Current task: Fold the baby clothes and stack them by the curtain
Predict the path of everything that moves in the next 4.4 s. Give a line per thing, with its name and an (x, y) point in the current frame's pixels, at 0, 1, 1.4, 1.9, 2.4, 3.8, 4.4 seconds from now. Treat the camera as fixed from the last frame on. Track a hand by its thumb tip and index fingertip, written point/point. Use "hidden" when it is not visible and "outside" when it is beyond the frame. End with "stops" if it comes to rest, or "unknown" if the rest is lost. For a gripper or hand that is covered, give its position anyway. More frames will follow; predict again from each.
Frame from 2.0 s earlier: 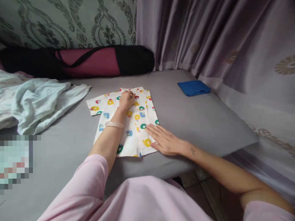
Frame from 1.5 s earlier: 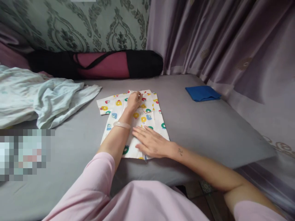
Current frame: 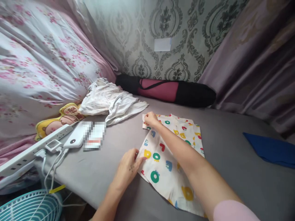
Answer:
white baby shirt with colorful print: (168, 157) (181, 159) (182, 160) (182, 160) (182, 159) (180, 151) (180, 157)
left hand: (142, 156)/(140, 157) (158, 170)/(163, 169) (168, 174)/(171, 175) (167, 168)/(171, 161) (172, 177)/(173, 160) (151, 150)/(155, 148) (146, 146)/(150, 147)
right hand: (145, 118)/(144, 120) (171, 114)/(169, 112) (185, 126)/(184, 123) (183, 120)/(181, 120) (167, 115)/(167, 116) (158, 143)/(160, 132) (146, 191)/(145, 166)

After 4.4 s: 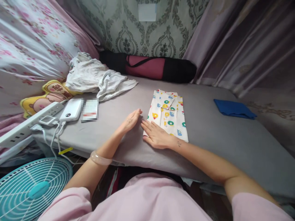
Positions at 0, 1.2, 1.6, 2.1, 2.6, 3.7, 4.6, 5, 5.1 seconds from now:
white baby shirt with colorful print: (167, 117) (166, 123) (165, 123) (166, 122) (169, 119) (169, 116) (170, 112) (171, 106) (171, 105)
left hand: (140, 109)/(143, 112) (164, 98)/(160, 94) (167, 99)/(164, 93) (161, 105)/(156, 100) (153, 136)/(158, 127) (153, 138)/(155, 135) (150, 124)/(157, 125) (160, 103)/(159, 104) (160, 102)/(158, 101)
right hand: (143, 138)/(140, 125) (165, 101)/(169, 96) (172, 97)/(174, 93) (160, 96)/(157, 92) (161, 98)/(158, 94) (188, 146)/(182, 139) (193, 132)/(183, 128) (188, 110)/(183, 111) (186, 107)/(182, 109)

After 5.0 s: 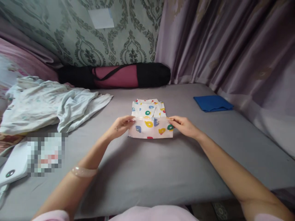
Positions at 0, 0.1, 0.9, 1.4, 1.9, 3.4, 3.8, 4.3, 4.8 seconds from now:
left hand: (136, 122)/(137, 120) (137, 118)/(136, 115) (137, 129)/(137, 121) (147, 134)/(143, 122) (143, 135)/(136, 122) (126, 133)/(125, 124) (121, 132)/(118, 121) (131, 141)/(131, 130) (131, 139)/(135, 137)
right hand: (168, 121)/(165, 122) (167, 117)/(164, 118) (163, 126)/(160, 119) (151, 135)/(146, 125) (162, 132)/(159, 122) (138, 133)/(132, 126) (125, 137)/(123, 127) (145, 134)/(140, 124) (169, 139)/(164, 136)

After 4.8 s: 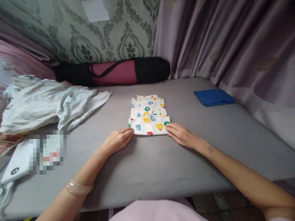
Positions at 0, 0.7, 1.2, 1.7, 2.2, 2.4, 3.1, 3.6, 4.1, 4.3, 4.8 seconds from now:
white baby shirt with colorful print: (149, 116) (150, 116) (150, 123) (151, 117) (151, 118) (149, 117) (150, 116) (151, 117) (151, 118) (151, 117) (147, 118)
left hand: (132, 135)/(135, 133) (130, 134)/(137, 131) (128, 128)/(129, 128) (133, 108)/(135, 108) (133, 111)/(132, 108) (143, 119)/(140, 111) (134, 124)/(133, 117) (131, 122)/(131, 117) (122, 120)/(124, 115) (118, 119)/(121, 115) (124, 116)/(123, 113)
right hand: (170, 135)/(164, 132) (175, 130)/(164, 123) (176, 126)/(170, 125) (164, 107)/(164, 109) (167, 108)/(166, 107) (154, 112)/(155, 104) (144, 111)/(145, 104) (139, 114)/(141, 108) (130, 116)/(132, 109) (124, 121)/(126, 113) (148, 107)/(146, 103)

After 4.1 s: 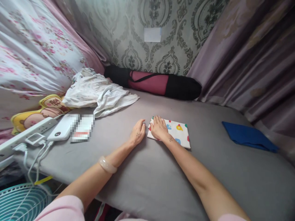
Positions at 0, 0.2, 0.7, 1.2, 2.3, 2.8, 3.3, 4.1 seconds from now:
left hand: (144, 124)/(146, 121) (141, 122)/(143, 119) (146, 121)/(145, 118) (156, 124)/(153, 121) (148, 128)/(157, 129) (164, 124)/(165, 119) (162, 125)/(160, 118) (151, 116)/(152, 115)
right hand: (151, 124)/(154, 117) (144, 126)/(148, 119) (170, 121)/(169, 117) (182, 127)/(185, 131) (191, 140)/(184, 139) (173, 124)/(173, 117) (173, 125)/(175, 120) (160, 125)/(160, 119)

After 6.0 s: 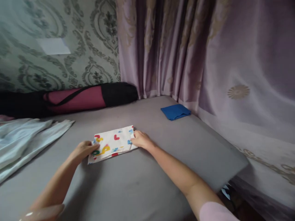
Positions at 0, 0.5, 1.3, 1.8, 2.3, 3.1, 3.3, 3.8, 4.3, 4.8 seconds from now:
white baby shirt with colorful print: (113, 143) (129, 132) (182, 83) (173, 91) (177, 93) (123, 120) stops
left hand: (101, 145)/(94, 150) (118, 127)/(114, 125) (168, 111)/(167, 108) (168, 113)/(165, 109) (157, 118)/(157, 115) (90, 176)/(95, 162) (90, 176)/(94, 162) (42, 169)/(50, 165) outside outside
right hand: (132, 140)/(133, 138) (145, 133)/(145, 130) (191, 103)/(187, 102) (189, 110)/(186, 107) (166, 109)/(168, 107) unknown

